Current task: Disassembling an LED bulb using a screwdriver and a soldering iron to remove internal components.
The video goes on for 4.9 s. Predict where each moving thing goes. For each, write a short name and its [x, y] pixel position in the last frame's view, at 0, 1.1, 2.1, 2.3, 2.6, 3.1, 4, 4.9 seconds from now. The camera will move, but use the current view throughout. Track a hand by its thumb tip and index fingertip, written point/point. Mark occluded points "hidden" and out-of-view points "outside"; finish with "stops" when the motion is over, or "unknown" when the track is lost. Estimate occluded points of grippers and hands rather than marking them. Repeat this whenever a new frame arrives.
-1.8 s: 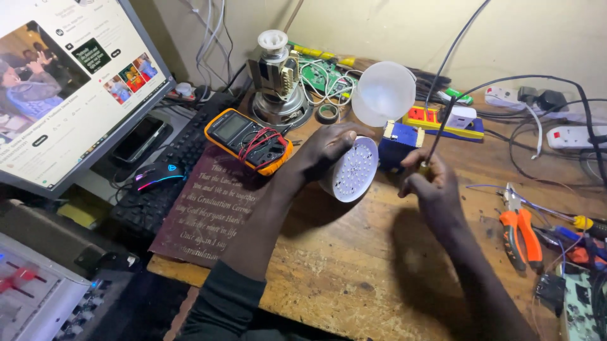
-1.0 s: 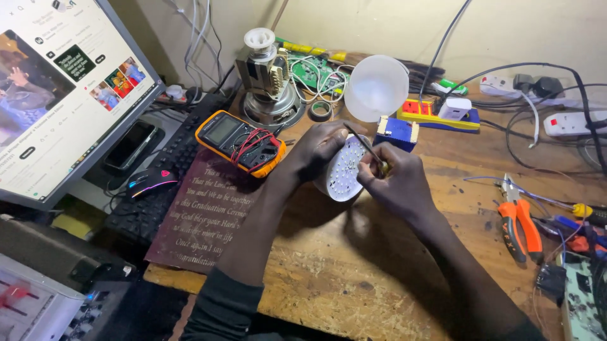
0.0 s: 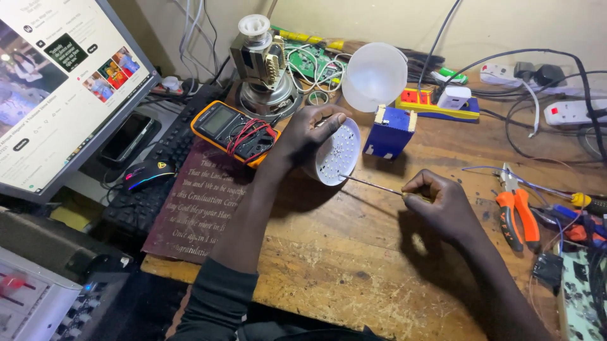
thin screwdriver with translucent yellow handle: [395, 192] [378, 199] [363, 202] [368, 201] [390, 210] [405, 190] [407, 178] [407, 183]
left hand: [341, 113]/[350, 114] [344, 125]/[347, 111] [339, 140]/[354, 124] [338, 139]/[353, 122] [337, 140]/[353, 122] [335, 138]/[349, 119] [336, 133]/[347, 111] [335, 130]/[345, 111]
right hand: [410, 200]/[405, 192] [384, 201]/[376, 196] [382, 227]/[377, 214] [383, 213]/[379, 205] [389, 207]/[380, 190] [424, 180]/[427, 179] [422, 187]/[437, 181] [420, 180]/[429, 172]

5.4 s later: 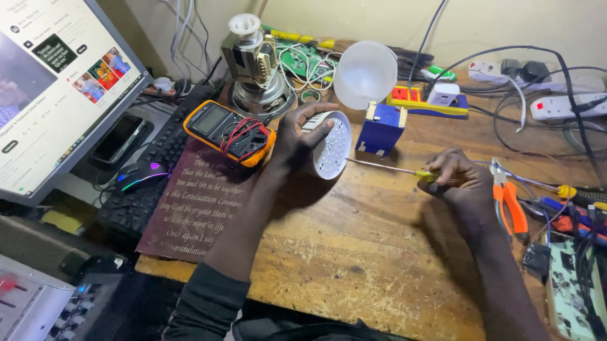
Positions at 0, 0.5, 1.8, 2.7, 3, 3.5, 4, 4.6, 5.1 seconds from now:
white LED bulb housing: [321, 144] [322, 144] [330, 150] [332, 150] [330, 150] [330, 149] [329, 149] [320, 162] [317, 159]
round white LED board: [332, 147] [334, 146] [340, 153] [342, 152] [341, 153] [340, 151] [339, 151] [333, 167] [339, 162]
thin screwdriver with translucent yellow handle: [408, 171] [380, 169] [364, 164] [451, 166] [416, 165] [383, 160] [392, 160] [424, 168] [448, 170]
left hand: [330, 123]/[337, 108] [331, 116]/[339, 109] [335, 120]/[344, 112] [336, 121]/[346, 113] [334, 121]/[344, 113] [334, 121]/[345, 112] [334, 119]/[344, 110] [337, 125]/[348, 118] [263, 74]/[235, 53]
right hand: [418, 184]/[438, 183] [375, 184]/[378, 162] [347, 176]/[349, 169] [423, 181]/[424, 173] [392, 179]/[395, 170] [381, 167]/[380, 160] [390, 179]/[389, 170] [423, 181]/[428, 175] [380, 170]/[376, 161]

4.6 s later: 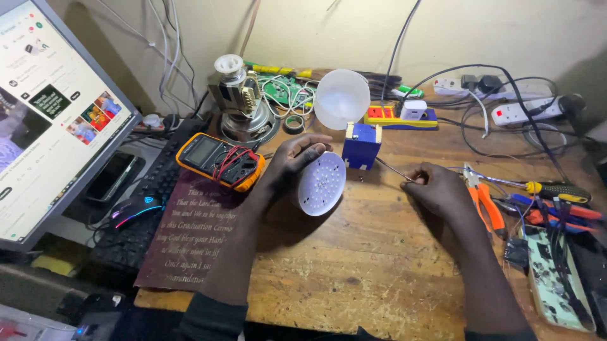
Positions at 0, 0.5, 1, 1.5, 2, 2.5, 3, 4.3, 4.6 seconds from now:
white LED bulb housing: [310, 180] [290, 171] stops
round white LED board: [322, 184] [305, 176] stops
thin screwdriver with translucent yellow handle: [406, 177] [430, 176] stops
left hand: [322, 145]/[332, 138] [252, 106]/[226, 90] [259, 93]/[208, 71] [257, 106]/[192, 66] [248, 110]/[211, 92] [247, 103]/[201, 93] [239, 101]/[196, 79] [248, 109]/[202, 81] [242, 113]/[199, 81]
right hand: [406, 189]/[411, 183] [366, 182]/[361, 175] [352, 183]/[347, 173] [350, 186]/[348, 178] [365, 192]/[350, 178] [363, 186]/[361, 177] [355, 176]/[364, 164] [245, 111]/[263, 99] [258, 100]/[267, 99]

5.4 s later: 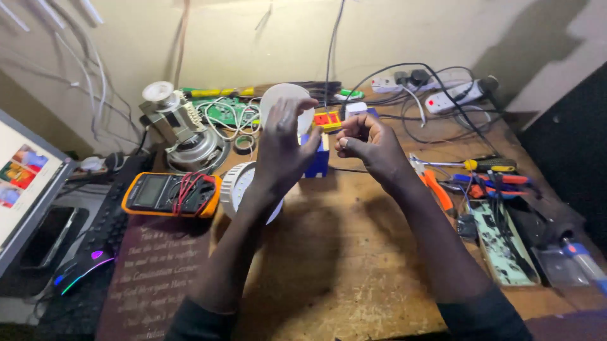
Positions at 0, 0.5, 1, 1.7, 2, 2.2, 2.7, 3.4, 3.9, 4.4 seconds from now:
white LED bulb housing: [235, 189] [235, 189] [235, 189] [235, 189] [235, 189] [235, 189] [235, 189] [262, 182] [273, 191] [274, 190]
round white LED board: [246, 190] [246, 190] [246, 190] [246, 190] [246, 190] [246, 190] [246, 190] [270, 180] [281, 188] [279, 184]
large screwdriver with black and yellow handle: [471, 165] [471, 165] [469, 161] [461, 129] [401, 131] [371, 116] [355, 130] [355, 156] [354, 179] [352, 191]
left hand: [319, 131]/[316, 104] [408, 178]/[414, 158] [424, 190]/[431, 171] [386, 152]/[383, 112] [346, 147]/[354, 141] [317, 140]/[326, 136] [280, 152]/[274, 124] [249, 151]/[259, 143] [265, 166]/[274, 152] [250, 165]/[262, 153]
right hand: [340, 139]/[342, 127] [488, 151]/[485, 143] [483, 165]/[477, 152] [469, 143]/[464, 122] [412, 141]/[406, 124] [385, 128]/[411, 78] [315, 135]/[308, 137] [309, 162]/[314, 163] [305, 176]/[315, 177] [308, 182]/[318, 180]

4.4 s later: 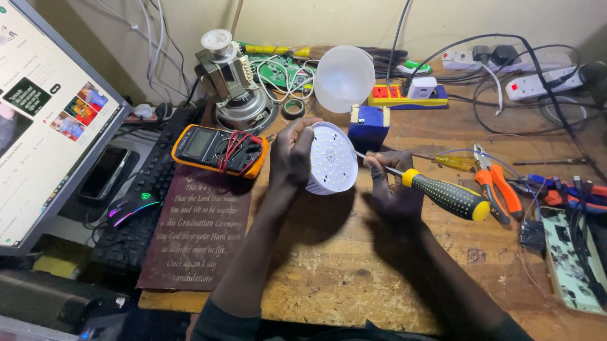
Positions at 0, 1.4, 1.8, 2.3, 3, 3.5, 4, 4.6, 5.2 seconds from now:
white LED bulb housing: [325, 163] [309, 168] [325, 172] [308, 182] [321, 196] [325, 183] [326, 186] [329, 187] [320, 170]
round white LED board: [333, 158] [310, 152] [313, 161] [316, 154] [352, 165] [366, 165] [369, 196] [371, 197] [354, 184]
large screwdriver with black and yellow handle: [411, 177] [397, 152] [415, 148] [405, 128] [384, 144] [406, 154] [417, 155] [416, 146] [416, 146]
left hand: [310, 132]/[321, 122] [277, 134]/[300, 114] [289, 144]/[306, 130] [291, 122]/[296, 136] [325, 167]/[337, 135] [320, 147]/[332, 136] [323, 152]/[324, 138] [318, 150]/[327, 131] [297, 157]/[295, 140]
right hand: [367, 161]/[379, 160] [372, 141]/[365, 146] [357, 140]/[360, 137] [390, 150]/[378, 145] [379, 157]/[371, 172] [403, 171]/[396, 183] [430, 176]/[423, 168] [386, 170]/[379, 159] [381, 143]/[378, 138]

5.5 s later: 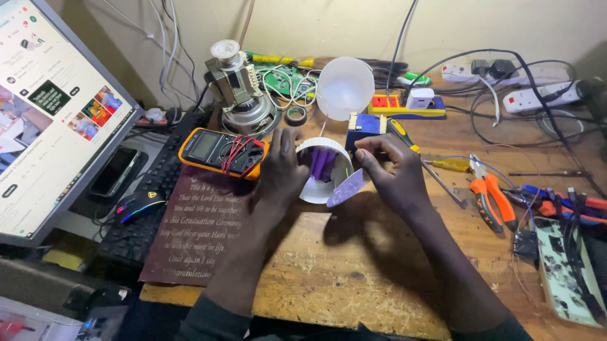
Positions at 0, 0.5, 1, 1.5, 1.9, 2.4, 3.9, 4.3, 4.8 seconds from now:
white LED bulb housing: [322, 170] [316, 162] [313, 152] [311, 149] [312, 146] [308, 141] [317, 142] [316, 143] [311, 141]
round white LED board: [347, 189] [341, 185] [335, 185] [335, 184] [335, 181] [317, 185] [326, 196] stops
left hand: [303, 157]/[300, 140] [295, 159]/[289, 144] [293, 146]/[296, 137] [295, 148]/[293, 140] [293, 136]/[294, 138] [296, 139]/[296, 134] [305, 144]/[305, 143] [307, 149]/[307, 143] [299, 146]/[301, 144]
right hand: [359, 151]/[357, 144] [337, 144]/[342, 145] [336, 145]/[337, 150] [338, 144]/[338, 149] [339, 143]/[340, 143] [307, 150]/[321, 134] [332, 152]/[317, 134] [330, 153]/[315, 136] [327, 155]/[317, 133]

